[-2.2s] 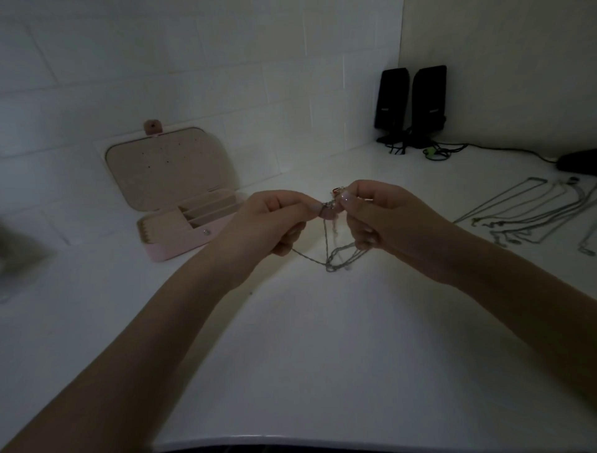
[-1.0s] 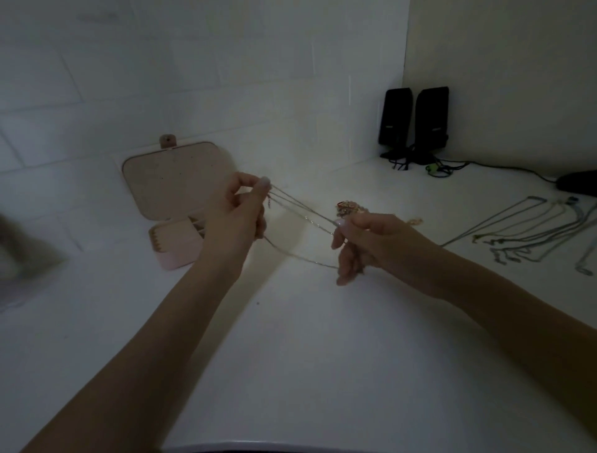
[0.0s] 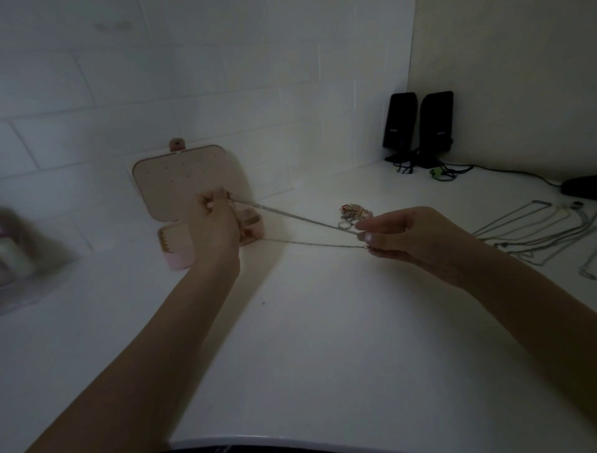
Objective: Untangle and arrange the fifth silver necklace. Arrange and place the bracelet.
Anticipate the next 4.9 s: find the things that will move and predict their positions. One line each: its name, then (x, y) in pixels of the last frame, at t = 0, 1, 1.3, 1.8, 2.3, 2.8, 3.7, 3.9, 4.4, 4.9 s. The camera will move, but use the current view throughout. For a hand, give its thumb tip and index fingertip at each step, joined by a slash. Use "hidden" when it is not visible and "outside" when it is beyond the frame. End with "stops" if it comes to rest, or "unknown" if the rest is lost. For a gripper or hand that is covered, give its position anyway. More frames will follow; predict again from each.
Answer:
long silver multi-strand necklace: (300, 221) (370, 209) (444, 219) outside outside stops
red cord bracelet with gold charm: (352, 209) (352, 209) (352, 209) (352, 209) (352, 209) (352, 209) (360, 214) (360, 216) (354, 192) (370, 183)
silver chain bracelet: (350, 213) (350, 213) (350, 213) (350, 213) (350, 213) (350, 213) (345, 229) (343, 229) (337, 226) (332, 214)
left hand: (217, 188)/(228, 196) (287, 217)/(289, 212) (357, 249)/(362, 250) (585, 297)/(577, 298) (559, 292)/(563, 239) (327, 226)/(331, 214) (348, 231)/(340, 228) (347, 228)/(340, 223) (337, 203)/(346, 208) (321, 199)/(334, 206)
right hand: (363, 240)/(354, 228) (433, 182)/(434, 175) (517, 172)/(505, 175) outside outside (366, 206)/(355, 195) (375, 211)/(368, 208) (369, 210)/(371, 208) (360, 176)/(360, 190) (381, 168)/(374, 180)

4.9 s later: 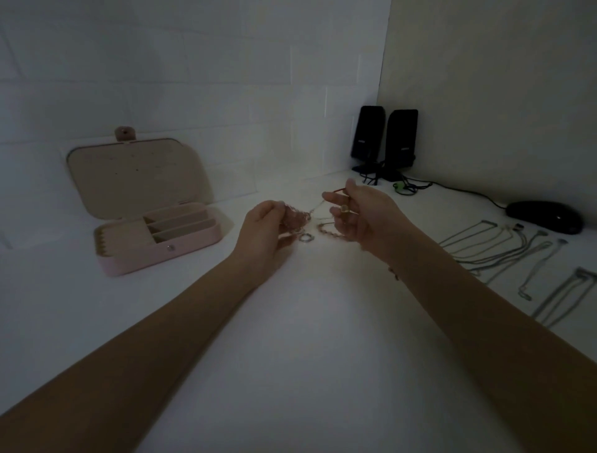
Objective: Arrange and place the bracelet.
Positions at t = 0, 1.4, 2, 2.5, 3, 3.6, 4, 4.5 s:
red cord bracelet with gold charm: (333, 193) (310, 233) (311, 234) (307, 251) stops
silver chain bracelet: (293, 222) (252, 262) (259, 272) (250, 272) (250, 244) (311, 222) (313, 219) (300, 268)
left hand: (283, 206)/(295, 214) (294, 235)/(284, 246) (312, 255)/(312, 264) (295, 258)/(286, 267) (293, 211)/(291, 215) (292, 232)/(295, 225) (291, 225)/(295, 230) (301, 251)/(278, 250)
right hand: (345, 179)/(337, 190) (320, 229)/(323, 222) (310, 218)/(311, 215) (314, 243)/(322, 242) (306, 227)/(308, 228) (307, 199)/(305, 219) (303, 213)/(307, 217) (324, 225)/(328, 222)

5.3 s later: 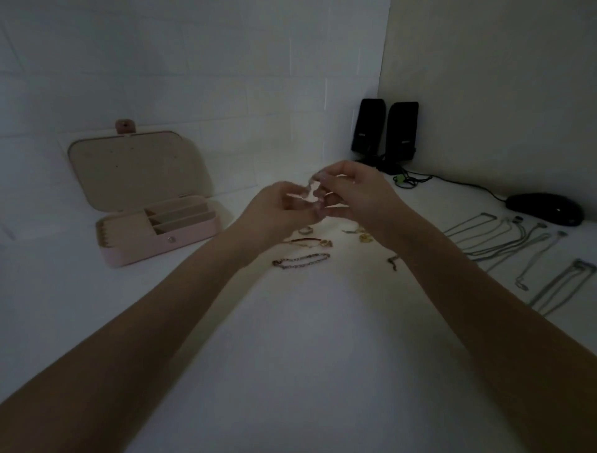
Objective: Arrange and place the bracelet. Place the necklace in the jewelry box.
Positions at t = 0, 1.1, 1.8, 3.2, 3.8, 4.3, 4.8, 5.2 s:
pink beaded bracelet: (314, 191) (327, 274) stops
pink jewelry box: (151, 212) (151, 212) hidden (163, 305) (179, 298) (179, 292) stops
pink box divider insert: (179, 214) (179, 214) hidden (198, 301) (211, 294) (218, 299) stops
left hand: (330, 216)/(314, 200) (285, 210)/(279, 220) (272, 242)/(292, 213) (227, 337)/(243, 300) (192, 305)/(198, 309) (199, 317)/(207, 309) (201, 315)/(210, 304) (203, 319)/(208, 300)
right hand: (317, 177)/(315, 181) (372, 218)/(357, 215) (337, 226)/(311, 223) (237, 302)/(230, 297) (252, 286)/(235, 294) (246, 291)/(239, 297) (250, 291)/(241, 297) (243, 287)/(234, 289)

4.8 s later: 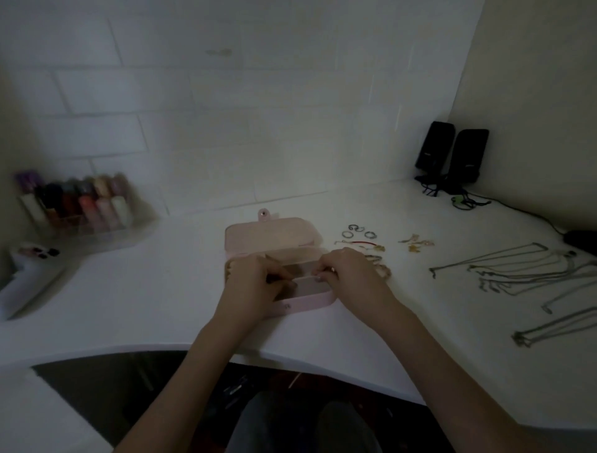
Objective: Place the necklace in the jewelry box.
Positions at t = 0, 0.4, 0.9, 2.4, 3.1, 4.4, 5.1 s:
thin silver pendant necklace: (488, 257) (488, 257) (488, 257) (464, 214) (376, 215) (308, 282) (304, 290)
left hand: (291, 282)/(297, 276) (291, 285)/(295, 273) (295, 271)/(303, 267) (483, 236)/(462, 200) (320, 250)/(326, 258) (287, 291)/(287, 283) (361, 267)/(368, 266)
right hand: (321, 273)/(314, 276) (317, 269)/(311, 269) (328, 267)/(319, 265) (460, 204)/(463, 198) (434, 182)/(431, 182) (328, 274)/(333, 269) (406, 257)/(406, 250)

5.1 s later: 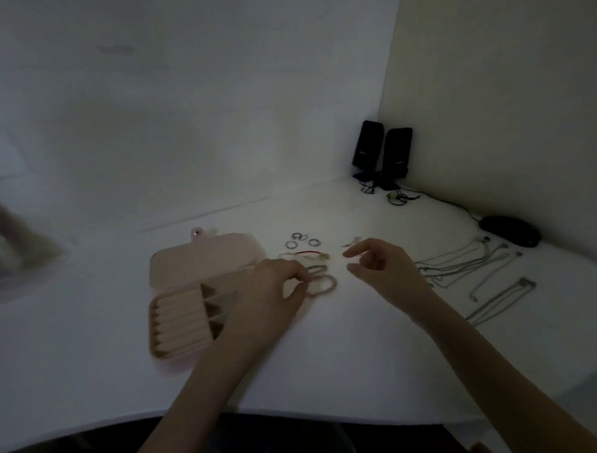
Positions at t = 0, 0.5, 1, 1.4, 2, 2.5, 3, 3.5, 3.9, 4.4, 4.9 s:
fine chain necklace with beads: (447, 254) (447, 254) (437, 242) (407, 222) (342, 236) (282, 255) (232, 255) (242, 291) (259, 314) stops
left hand: (303, 286)/(309, 284) (424, 265)/(419, 249) (416, 257)/(405, 262) (406, 238)/(406, 229) (286, 269)/(304, 274) (225, 287)/(223, 297) (224, 295)/(224, 264) (222, 310)/(228, 313) (233, 312)/(256, 301) (391, 269)/(402, 264) (458, 286)/(449, 260)
right hand: (346, 267)/(346, 260) (482, 224)/(477, 223) (464, 214)/(466, 219) (402, 198)/(400, 197) (373, 214)/(364, 210) (311, 212)/(300, 208) (245, 225)/(230, 220) (262, 283)/(260, 278) (271, 293)/(262, 290) (461, 243)/(449, 242) (480, 236)/(482, 244)

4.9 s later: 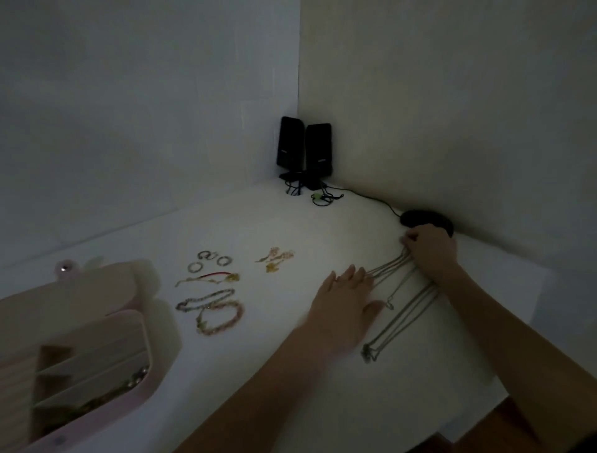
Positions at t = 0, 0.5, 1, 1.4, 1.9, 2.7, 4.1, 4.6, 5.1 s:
silver snake chain necklace: (388, 263) (381, 258) (332, 252) (295, 281) (215, 279) (142, 335) (126, 353) (111, 393) (111, 393)
left hand: (378, 295)/(371, 266) (378, 295)/(370, 267) (323, 249)/(330, 250) (271, 276)/(277, 269) (146, 323)/(148, 336) (54, 387)/(56, 403) (103, 371)/(116, 370) (332, 293)/(334, 265) (354, 296)/(352, 270)
right hand: (404, 234)/(408, 241) (399, 231)/(397, 222) (328, 237)/(325, 219) (319, 257)/(309, 256) (280, 233)/(266, 232) (192, 255)/(177, 252) (149, 333)/(154, 343) (380, 242)/(371, 240) (414, 236)/(419, 242)

